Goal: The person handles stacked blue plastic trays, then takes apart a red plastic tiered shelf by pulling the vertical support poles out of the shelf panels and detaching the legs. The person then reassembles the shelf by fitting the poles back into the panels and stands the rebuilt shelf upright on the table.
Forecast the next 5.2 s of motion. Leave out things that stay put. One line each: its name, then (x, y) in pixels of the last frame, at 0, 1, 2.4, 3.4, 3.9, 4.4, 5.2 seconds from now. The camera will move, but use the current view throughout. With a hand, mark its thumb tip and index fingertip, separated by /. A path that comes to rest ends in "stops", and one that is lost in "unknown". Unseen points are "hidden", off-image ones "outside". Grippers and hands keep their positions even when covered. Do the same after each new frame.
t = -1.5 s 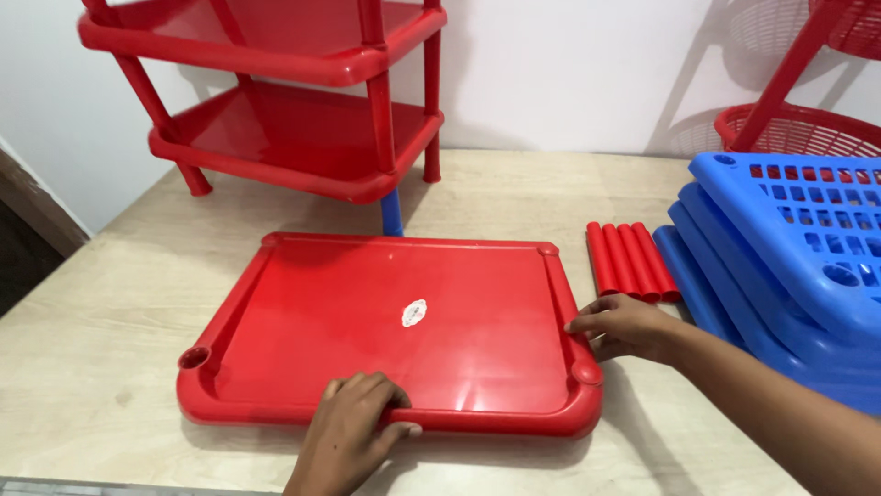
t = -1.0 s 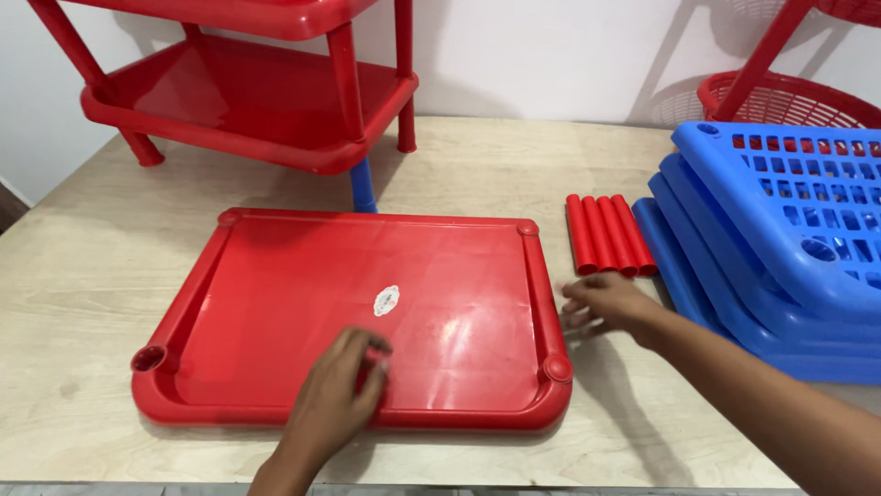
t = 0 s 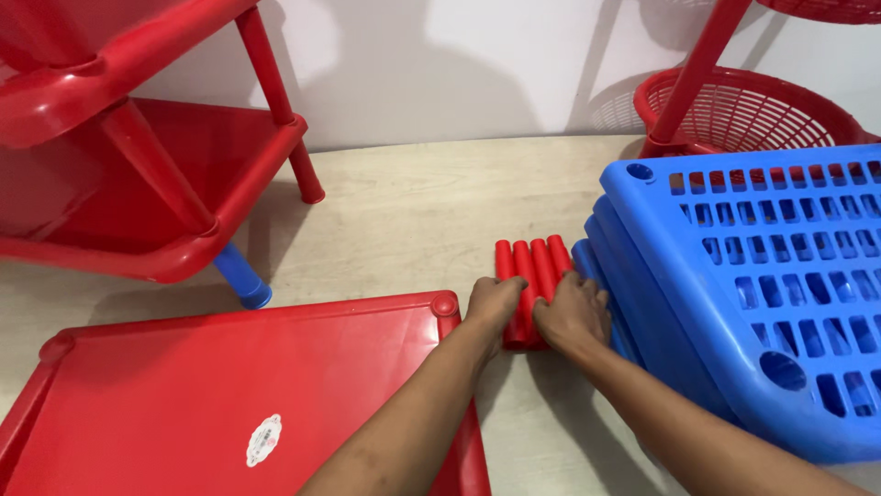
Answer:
red plastic shelf panel: (248, 427) (248, 427) (248, 427) (282, 489) outside outside outside
bunch of four red poles: (534, 287) (528, 294) outside outside stops
left hand: (521, 281)/(517, 291) (522, 290)/(498, 293) (184, 469)/(140, 441) (131, 395)/(92, 387) outside outside outside
right hand: (538, 302)/(571, 277) (534, 290)/(562, 289) (250, 435)/(287, 424) (542, 351)/(567, 357) (415, 354)/(432, 361) (281, 384)/(308, 393) (279, 428)/(306, 448)

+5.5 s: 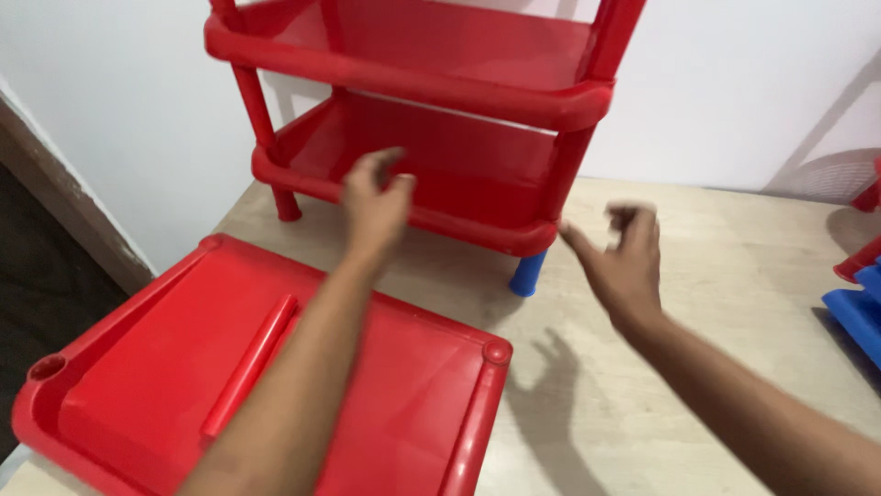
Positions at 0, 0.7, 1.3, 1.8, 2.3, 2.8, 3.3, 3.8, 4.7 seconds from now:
red plastic tiered shelf: (420, 103) (448, 40) (527, 49) (600, 56) (606, 46) (589, 42) (582, 47) stops
left hand: (406, 175)/(394, 150) (542, 98)/(525, 105) (638, 104)/(582, 146) (761, 140)/(661, 63) (810, 138)/(714, 148) (781, 146)/(704, 149) (774, 142)/(690, 153) (782, 136)/(701, 137) (790, 160)/(705, 154)
right hand: (559, 232)/(610, 220) (543, 110)/(532, 100) (649, 146)/(631, 128) (834, 93)/(836, 26) outside outside outside/(765, 12) outside/(783, 41) (755, 14)/(749, 38)

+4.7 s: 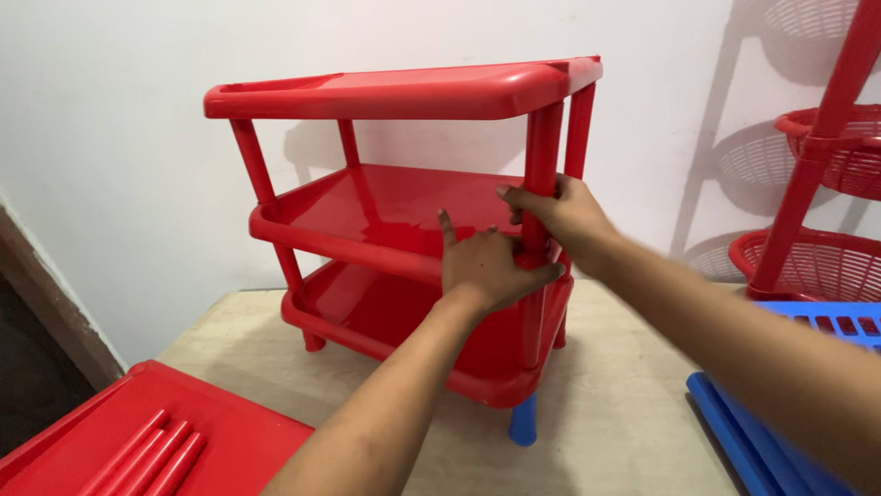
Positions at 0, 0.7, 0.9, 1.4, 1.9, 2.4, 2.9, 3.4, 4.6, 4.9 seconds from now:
left hand: (560, 276)/(522, 272) (561, 275)/(511, 287) (561, 275)/(518, 281) (560, 274)/(516, 274) (566, 280)/(517, 267) (555, 281)/(521, 275) (556, 279)/(522, 275) (565, 280)/(524, 264) (438, 238)/(375, 290) (437, 269)/(400, 261)
right hand: (505, 193)/(517, 202) (500, 185)/(522, 206) (501, 190)/(533, 204) (501, 188)/(515, 206) (504, 166)/(527, 204) (501, 169)/(531, 205) (507, 189)/(520, 204) (514, 172)/(526, 212) (608, 177)/(584, 198) (601, 191)/(613, 194)

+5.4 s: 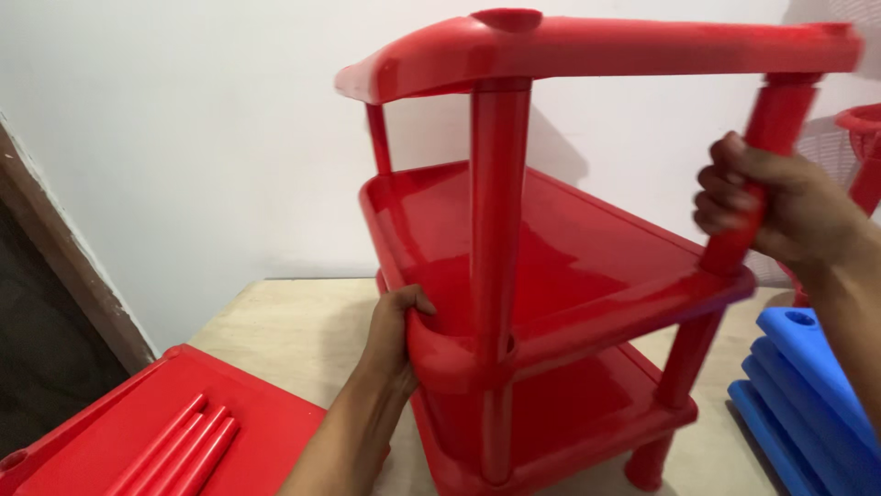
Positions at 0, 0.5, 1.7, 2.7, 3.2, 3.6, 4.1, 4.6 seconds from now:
red plastic tiered shelf: (544, 262) (541, 262) (495, 249) (539, 266) (561, 247) (554, 244) (541, 246) (527, 238)
left hand: (425, 305)/(433, 295) (421, 255)/(447, 251) (607, 331)/(553, 276) (587, 290)/(491, 219) (688, 28)/(657, 1) (661, 23)/(654, 6) (461, 228)/(411, 265) (488, 262)/(482, 256)
right hand: (717, 141)/(733, 179) (681, 167)/(716, 199) (550, 201)/(573, 222) (560, 177)/(564, 191) (600, 182)/(584, 234) (648, 161)/(587, 239) (669, 171)/(588, 202) (682, 211)/(683, 228)

